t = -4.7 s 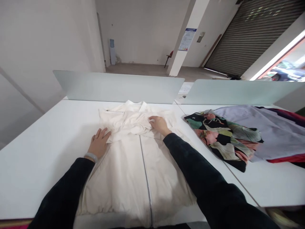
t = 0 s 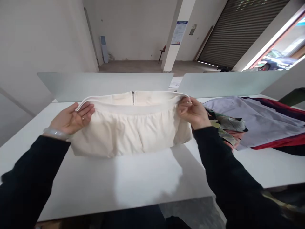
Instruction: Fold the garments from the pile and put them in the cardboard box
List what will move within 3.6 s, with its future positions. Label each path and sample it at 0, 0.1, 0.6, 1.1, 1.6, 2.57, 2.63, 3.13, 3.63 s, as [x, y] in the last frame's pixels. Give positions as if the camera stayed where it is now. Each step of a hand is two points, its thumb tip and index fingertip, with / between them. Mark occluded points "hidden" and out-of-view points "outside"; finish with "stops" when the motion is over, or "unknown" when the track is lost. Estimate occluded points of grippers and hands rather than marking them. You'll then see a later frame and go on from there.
cream zip-up jacket: [132, 127] [130, 124] [129, 127] [129, 127] [130, 126] [129, 129] [129, 128] [131, 131] [129, 133]
left hand: [78, 103]/[88, 103] [86, 101]/[95, 101] [94, 104]/[100, 105] [73, 136]/[77, 137] [83, 139]/[82, 143] [79, 137]/[80, 139] [80, 137]/[81, 138] [83, 141]/[82, 143] [91, 124]/[87, 130]
right hand: [184, 98]/[189, 98] [173, 97]/[174, 96] [157, 107]/[157, 106] [181, 127]/[181, 132] [179, 135]/[184, 140] [183, 132]/[182, 136] [183, 130]/[182, 135] [182, 134]/[186, 139] unknown

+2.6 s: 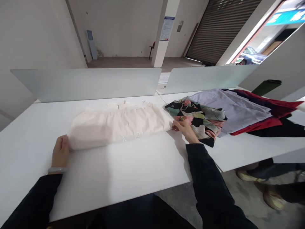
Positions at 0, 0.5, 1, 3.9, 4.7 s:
cream zip-up jacket: [121, 125] [123, 128] [121, 130] [107, 145] [107, 154]
left hand: [68, 138]/[69, 139] [72, 141]/[71, 143] [80, 124]/[76, 130] [114, 182]/[121, 171] [89, 168]/[90, 162]

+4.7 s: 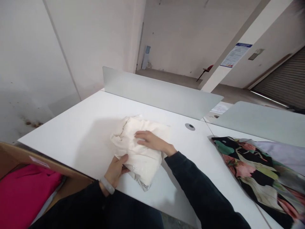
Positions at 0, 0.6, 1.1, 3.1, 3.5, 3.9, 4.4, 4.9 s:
cream zip-up jacket: [140, 150] [138, 157] [137, 161] outside outside outside [79, 179] [79, 179]
black floral blouse: [260, 175] [260, 175] [260, 175] [260, 175] [260, 175] [260, 175] [260, 175] [269, 166]
left hand: [129, 153]/[128, 149] [114, 157]/[112, 150] [117, 161]/[109, 149] outside outside outside [79, 170]/[84, 154] [164, 174]/[168, 170]
right hand: [137, 141]/[134, 137] [153, 141]/[154, 138] [154, 148]/[156, 146] [44, 196]/[38, 198] [52, 194]/[41, 194] [45, 191]/[42, 191] [96, 155]/[94, 156] [237, 166]/[233, 160]

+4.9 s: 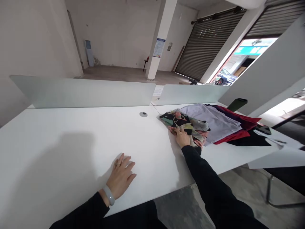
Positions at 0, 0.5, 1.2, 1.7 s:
black floral blouse: [186, 127] [157, 158] [159, 180] [148, 184]
left hand: [132, 173]/[134, 166] [133, 159]/[128, 146] [128, 164]/[129, 161] [115, 166]/[109, 170]
right hand: [175, 134]/[173, 131] [147, 159]/[144, 156] [140, 147]/[133, 146] [156, 185]/[155, 193]

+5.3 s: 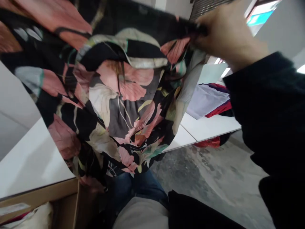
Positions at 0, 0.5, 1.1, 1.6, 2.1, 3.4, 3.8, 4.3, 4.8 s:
black floral blouse: [114, 92] hidden hidden [129, 146] [129, 157] outside outside hidden outside

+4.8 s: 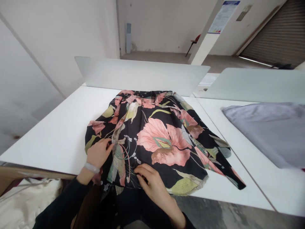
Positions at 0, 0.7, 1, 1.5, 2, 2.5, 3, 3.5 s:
left hand: [113, 143]/[112, 143] [139, 121]/[138, 118] [129, 138]/[129, 137] [115, 166]/[118, 161] [111, 166]/[109, 160] [73, 152]/[76, 147] [74, 167]/[76, 164] [77, 168]/[78, 166]
right hand: [138, 174]/[132, 175] [157, 166]/[144, 153] [145, 176]/[145, 157] [142, 161]/[135, 162] [151, 166]/[147, 163] [162, 158]/[159, 157] [157, 189]/[148, 191] [164, 200]/[153, 197]

